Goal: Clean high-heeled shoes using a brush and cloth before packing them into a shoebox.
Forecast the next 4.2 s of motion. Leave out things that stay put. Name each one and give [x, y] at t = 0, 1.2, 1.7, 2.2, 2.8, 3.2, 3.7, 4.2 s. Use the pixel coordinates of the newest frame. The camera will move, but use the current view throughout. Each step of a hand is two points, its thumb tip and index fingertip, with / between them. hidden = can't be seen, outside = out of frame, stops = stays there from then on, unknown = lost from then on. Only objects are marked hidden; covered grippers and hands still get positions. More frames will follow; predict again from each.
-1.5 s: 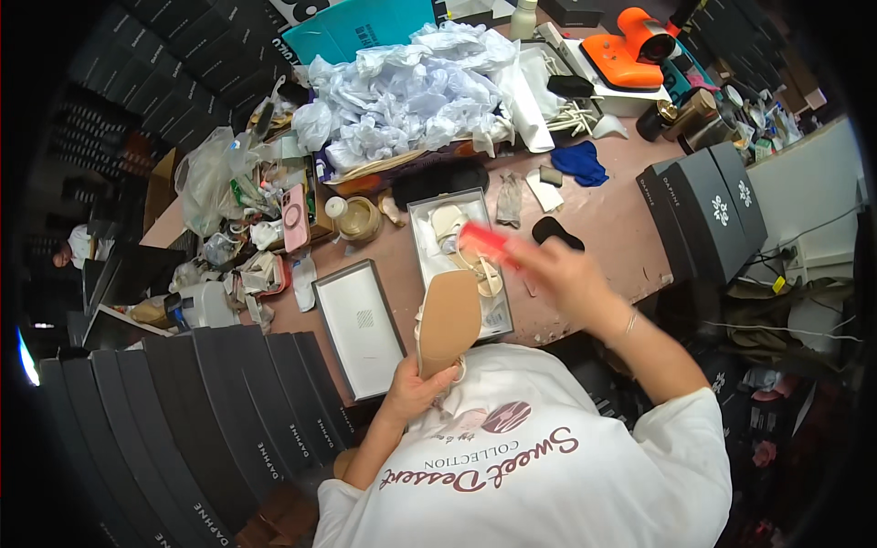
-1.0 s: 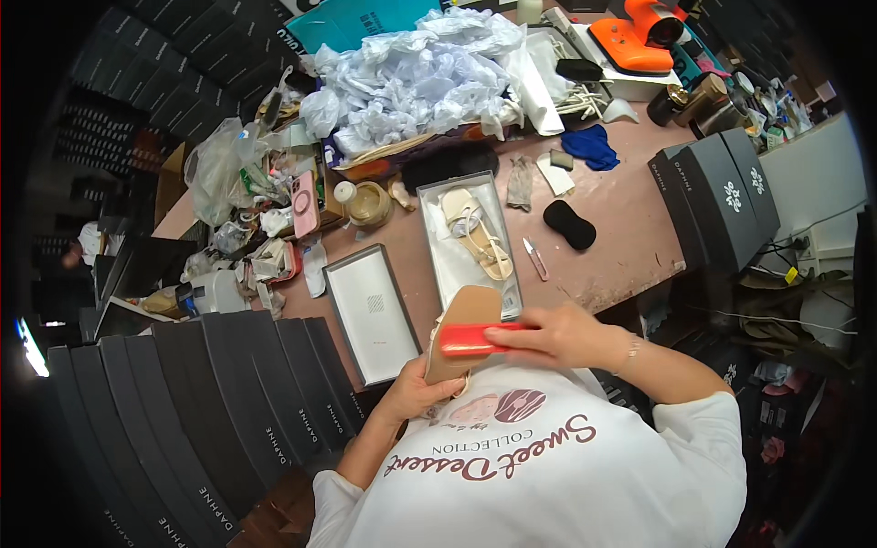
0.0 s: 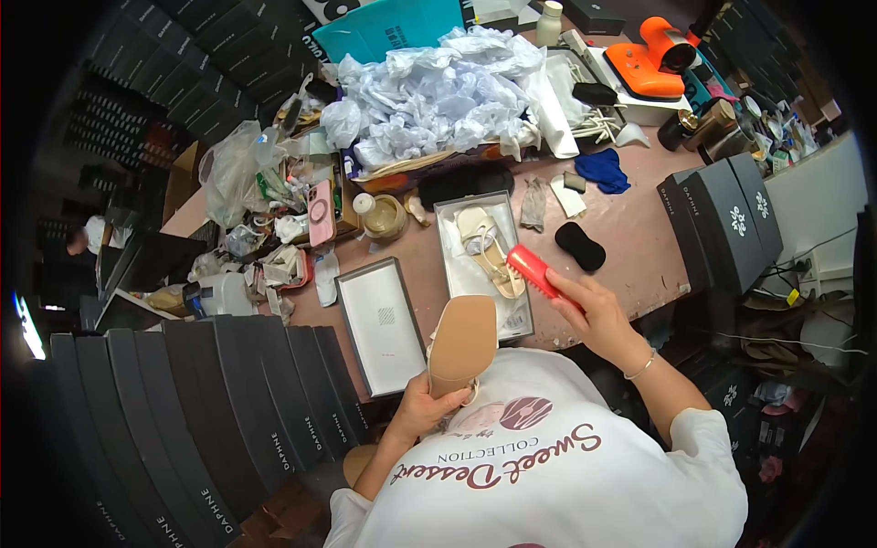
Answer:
cream high-heeled sandal: [459, 353] [489, 325] [462, 342] [499, 382] [492, 349] [447, 254] [475, 274] [462, 287]
red brush: [543, 278] [523, 375] [530, 288] [559, 337] [559, 259] [537, 214] [546, 225] [546, 225]
left hand: [466, 396]/[466, 377] [509, 367]/[505, 351] [454, 383]/[465, 365] [491, 410]/[498, 389] [491, 378]/[494, 363] [468, 298]/[474, 279] [484, 319]/[482, 289] [467, 317]/[455, 293]
right hand: [543, 318]/[534, 287] [562, 378]/[536, 359] [559, 312]/[541, 282] [571, 361]/[549, 343] [570, 276]/[558, 255] [531, 253]/[531, 224] [513, 320]/[497, 279] [479, 316]/[472, 275]

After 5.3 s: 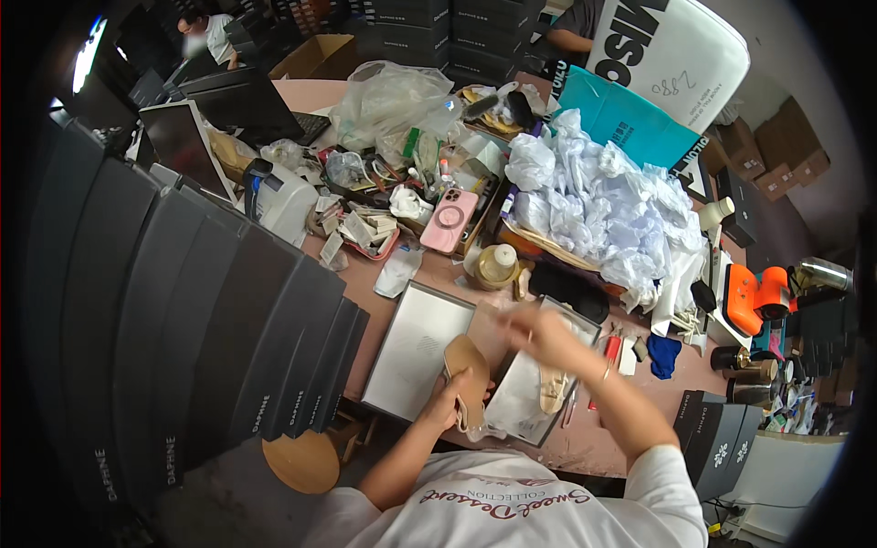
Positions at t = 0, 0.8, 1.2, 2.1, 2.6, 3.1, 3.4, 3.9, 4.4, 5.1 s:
cream high-heeled sandal: [467, 381] [427, 376] [430, 379] [521, 413] [544, 441] [525, 449] [512, 457] [503, 456] [454, 373] [456, 364]
yellow brush: hidden hidden [487, 154] [545, 413] [632, 389] [609, 433] [548, 438] [551, 428] [534, 376] [579, 429]
left hand: [460, 369]/[478, 362] [395, 364]/[440, 364] [402, 366]/[440, 362] [506, 374]/[532, 376] [521, 384]/[550, 401] [503, 394]/[538, 415] [500, 402]/[529, 419] [477, 395]/[519, 419] [473, 354]/[462, 329] [540, 365]/[577, 356]
right hand: [504, 333]/[498, 313] [471, 184]/[471, 185] [497, 145]/[493, 142] [542, 429]/[543, 409] [597, 427]/[599, 401] [605, 452]/[607, 428] [562, 456]/[551, 437] [557, 463]/[540, 448] [525, 396]/[551, 353] [552, 447]/[555, 412]

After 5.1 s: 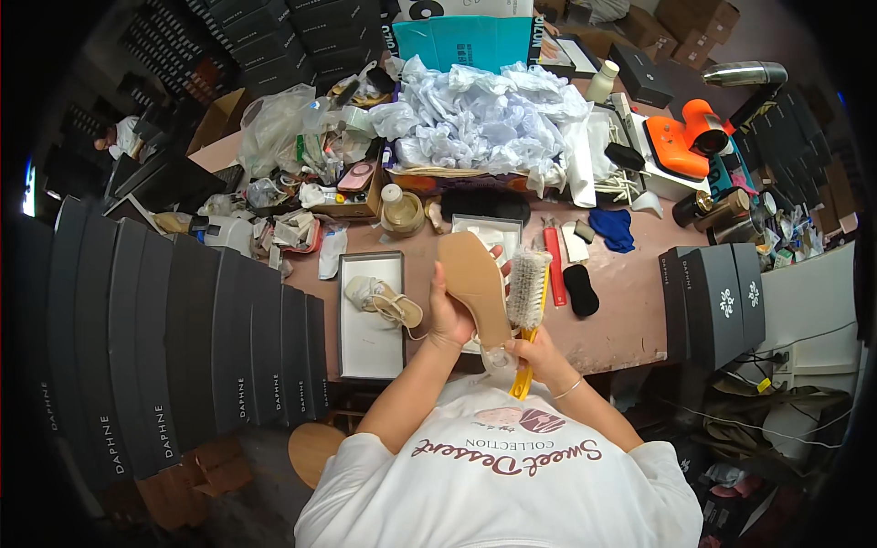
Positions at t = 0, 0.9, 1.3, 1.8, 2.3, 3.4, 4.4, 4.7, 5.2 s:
cream high-heeled sandal: [478, 293] [454, 356] [432, 355] [461, 358] [451, 362] [458, 361] [460, 355] [455, 357] [450, 359]
yellow brush: [530, 318] [496, 304] [500, 358] [479, 267] [574, 282] [488, 313] [494, 374] [546, 320] [549, 285]
left hand: [440, 262]/[484, 246] [413, 320]/[468, 318] [400, 331]/[455, 322] [421, 325]/[475, 322] [410, 324]/[468, 322] [419, 325]/[475, 330] [416, 322]/[471, 324] [417, 324]/[474, 330] [407, 323]/[467, 324]
right hand: [507, 344]/[500, 311] [487, 351]/[477, 313] [493, 378]/[477, 344] [473, 309]/[461, 274] [545, 336]/[523, 313] [477, 366]/[460, 334] [485, 389]/[457, 377] [537, 360]/[517, 340] [534, 324]/[537, 295]

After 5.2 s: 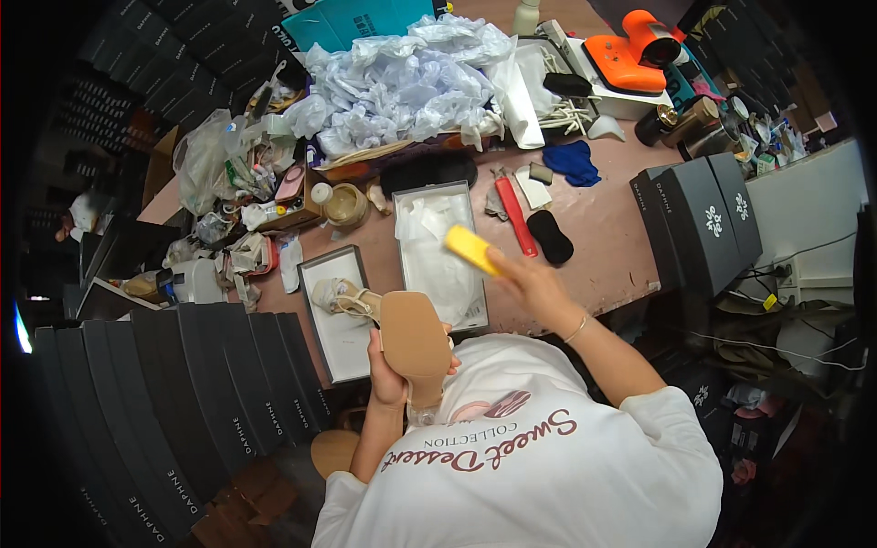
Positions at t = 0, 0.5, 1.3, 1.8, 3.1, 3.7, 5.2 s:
cream high-heeled sandal: [417, 349] [399, 295] [406, 325] [406, 316] [404, 328] stops
yellow brush: [486, 258] [505, 247] [507, 254] [480, 260] stops
pink thread snips: hidden hidden hidden [519, 279] [463, 355] [482, 339] [498, 317]
left hand: [362, 326]/[425, 310] [343, 290]/[398, 247] [353, 326]/[402, 272] [344, 321]/[400, 268] [346, 349]/[400, 280] [343, 346]/[399, 285] [337, 336]/[397, 283]
right hand: [501, 289]/[496, 258] [506, 280]/[506, 264] [512, 283]/[503, 268] [505, 283]/[504, 268] [442, 348]/[439, 333] [455, 336]/[453, 317] [469, 308]/[469, 293]

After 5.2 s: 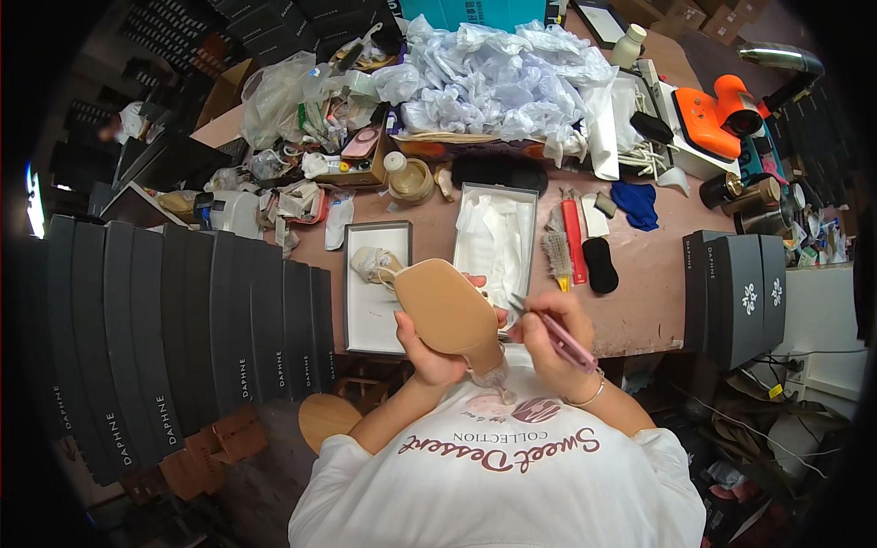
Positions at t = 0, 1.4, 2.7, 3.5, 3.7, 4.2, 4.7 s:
cream high-heeled sandal: [451, 316] [438, 288] [459, 294] [489, 309] [459, 302] [595, 295] [638, 295]
yellow brush: [560, 273] [536, 277] [575, 240] [558, 280] stops
pink thread snips: [558, 334] hidden [542, 297] stops
white fabric dust bag: [493, 244] [493, 244] [493, 244] [493, 244] [493, 244] [505, 265] [524, 224]
left hand: [386, 309]/[460, 273] [386, 270]/[446, 243] [408, 260]/[474, 251] [470, 287]/[472, 256] [438, 293]/[438, 264] [499, 241]/[500, 234] [363, 215]/[381, 203]
right hand: [522, 317]/[527, 302] [556, 323]/[537, 304] [570, 269]/[576, 247] [498, 322]/[492, 294] [471, 361]/[487, 295] [585, 338]/[601, 289] [656, 323]/[631, 311]

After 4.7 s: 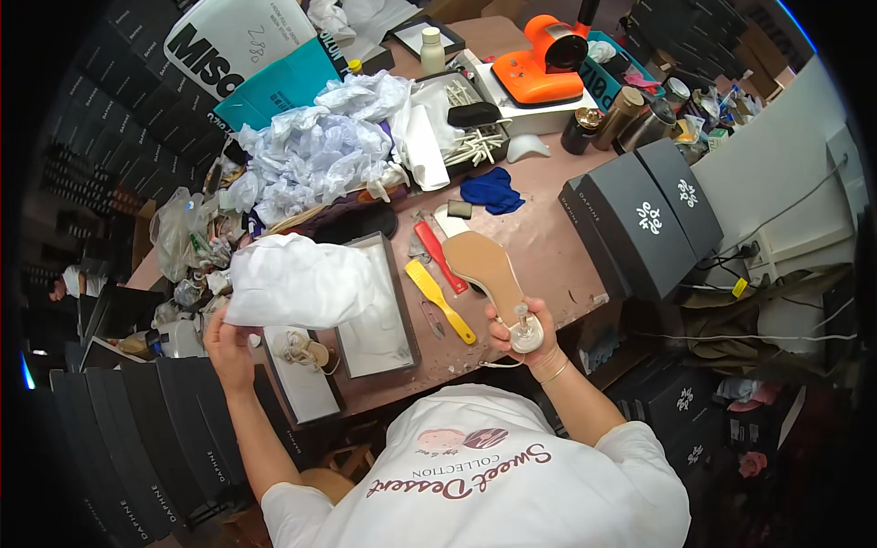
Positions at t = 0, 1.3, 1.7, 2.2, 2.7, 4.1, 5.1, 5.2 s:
cream high-heeled sandal: [493, 281] [442, 428] [440, 452] [372, 408] [354, 386] [291, 346] [285, 362] [286, 361]
white fabric dust bag: [299, 284] [311, 509] [299, 475] [275, 501] [229, 422] [234, 327] [237, 337] [254, 334]
left hand: [229, 317]/[238, 303] [311, 415]/[304, 428] [296, 399]/[289, 401] [292, 430]/[291, 421] [289, 354]/[290, 340] [297, 341]/[313, 333] [284, 343]/[301, 328] [296, 348]/[312, 342]
right hand: [528, 298]/[493, 300] [462, 462]/[439, 432] [474, 477]/[441, 448] [385, 400]/[372, 408] [378, 380]/[351, 388] [309, 346]/[297, 332] [325, 365]/[312, 355] [319, 369]/[305, 359]

